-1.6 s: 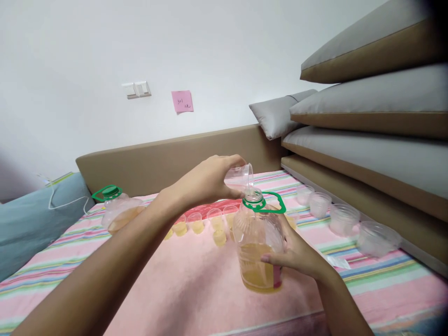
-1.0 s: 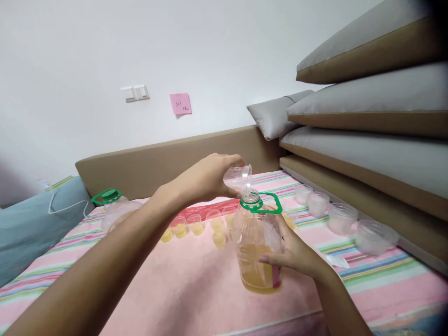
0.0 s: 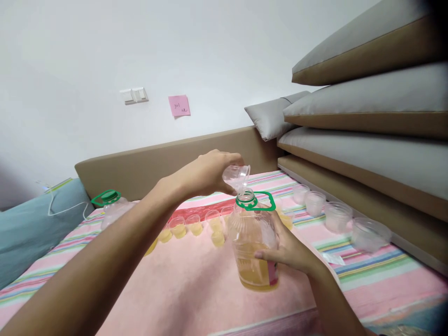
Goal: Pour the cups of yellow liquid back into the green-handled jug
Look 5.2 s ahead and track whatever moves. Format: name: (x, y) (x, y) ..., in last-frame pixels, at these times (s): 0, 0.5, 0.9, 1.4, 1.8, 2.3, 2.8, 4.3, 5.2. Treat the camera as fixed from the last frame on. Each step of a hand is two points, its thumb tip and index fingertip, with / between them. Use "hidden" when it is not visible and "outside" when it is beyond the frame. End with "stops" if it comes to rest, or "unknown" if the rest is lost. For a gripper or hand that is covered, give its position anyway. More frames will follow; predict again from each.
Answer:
clear plastic cup: (237, 176) (238, 177) (238, 177) (239, 178) (243, 179) (246, 180) (247, 180) (247, 180) (238, 178)
left hand: (234, 194)/(243, 171) (232, 193)/(244, 172) (233, 194)/(244, 173) (232, 191)/(244, 175) (231, 191)/(251, 174) (230, 190)/(254, 177) (231, 186)/(253, 178) (230, 185)/(256, 176) (233, 191)/(248, 170)

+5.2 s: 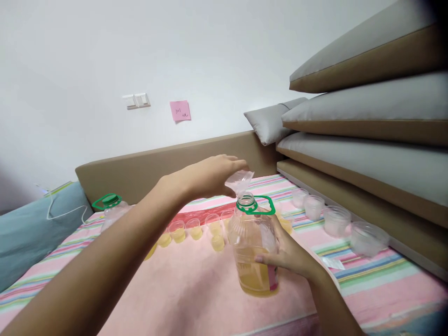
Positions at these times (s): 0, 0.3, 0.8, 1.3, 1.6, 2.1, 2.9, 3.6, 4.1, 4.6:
clear plastic cup: (239, 182) (227, 183) (210, 203) (190, 219) (181, 228) (202, 146) (303, 177) (301, 191) (300, 197) (300, 197)
left hand: (234, 196)/(249, 175) (234, 199)/(233, 175) (218, 202)/(214, 193) (194, 219)/(199, 207) (183, 227)/(189, 214) (171, 218)/(188, 217) (222, 253)/(227, 243) (225, 258)/(229, 244) stops
right hand: (252, 258)/(255, 218) (252, 259)/(255, 216) (257, 266)/(256, 217) (262, 296)/(260, 261) (177, 248)/(191, 222) (206, 155)/(228, 145) (299, 176)/(305, 176) (301, 187)/(309, 186) (300, 180)/(307, 176) (295, 187)/(303, 184)

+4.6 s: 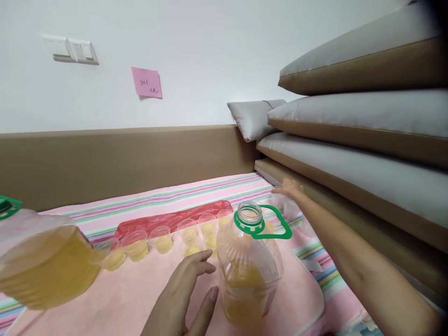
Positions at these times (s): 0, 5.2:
clear plastic cup: (111, 254) (87, 282)
left hand: (208, 295)/(214, 272) (113, 269)/(102, 262)

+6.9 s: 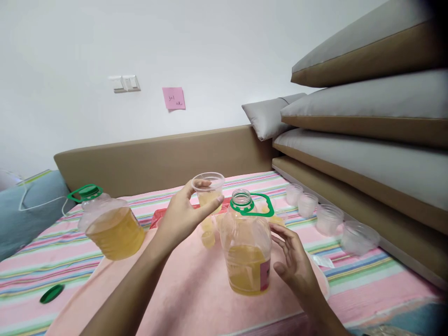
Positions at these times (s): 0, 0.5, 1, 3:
clear plastic cup: (209, 192) (199, 204) (183, 270) hidden
left hand: (223, 195)/(212, 188) (213, 206)/(204, 195) (192, 274)/(186, 253) (22, 333)/(98, 257)
right hand: (275, 261)/(274, 227) (271, 278)/(291, 244) unknown

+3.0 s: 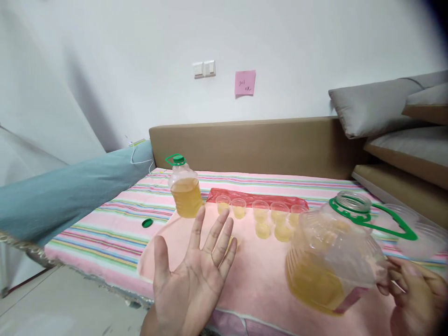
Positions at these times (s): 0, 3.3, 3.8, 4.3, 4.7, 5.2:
clear plastic cup: hidden (233, 240) (233, 240) (233, 240) (232, 238) (237, 225)

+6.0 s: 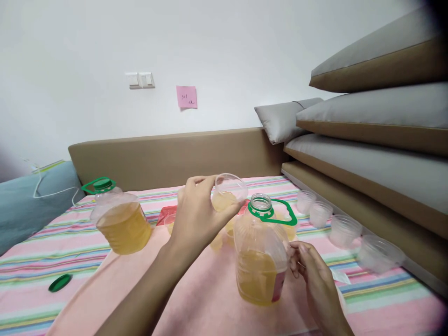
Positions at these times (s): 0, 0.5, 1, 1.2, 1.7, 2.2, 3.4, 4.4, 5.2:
clear plastic cup: (228, 194) (237, 189) (239, 189) (239, 188) (240, 187) (243, 185) (246, 185) (251, 184) (255, 182)
left hand: (240, 201)/(229, 183) (243, 199)/(234, 181) (240, 199)/(236, 179) (238, 199)/(236, 179) (236, 197)/(237, 177) (238, 196)/(239, 174) (235, 193)/(242, 172) (234, 192)/(248, 173) (237, 184)/(254, 170)
right hand: (299, 243)/(288, 247) (301, 243)/(289, 248) (292, 249)/(284, 244) (287, 257)/(285, 238) (274, 266)/(279, 233) (267, 269)/(275, 234) (268, 269)/(273, 234) (258, 278)/(277, 235) (258, 277)/(276, 234)

